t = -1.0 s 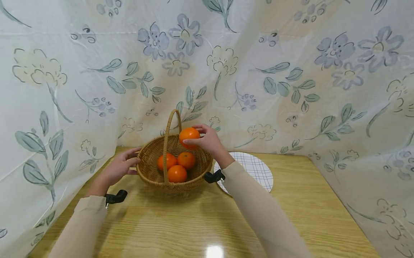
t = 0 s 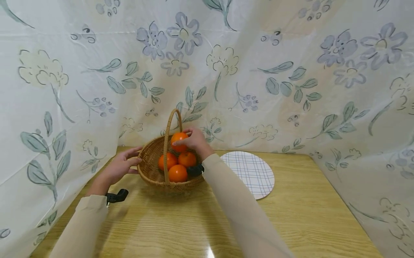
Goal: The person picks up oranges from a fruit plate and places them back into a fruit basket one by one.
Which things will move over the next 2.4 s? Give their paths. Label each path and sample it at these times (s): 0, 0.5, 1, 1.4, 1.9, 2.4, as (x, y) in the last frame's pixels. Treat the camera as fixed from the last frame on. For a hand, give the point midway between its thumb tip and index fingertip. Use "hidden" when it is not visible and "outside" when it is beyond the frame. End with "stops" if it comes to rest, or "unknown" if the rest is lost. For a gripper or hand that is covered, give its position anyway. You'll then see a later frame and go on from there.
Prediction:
orange: (180, 141) (178, 144) (178, 145) (175, 149) stops
right hand: (179, 139) (177, 140) (177, 142) (180, 141) (192, 139) (216, 141)

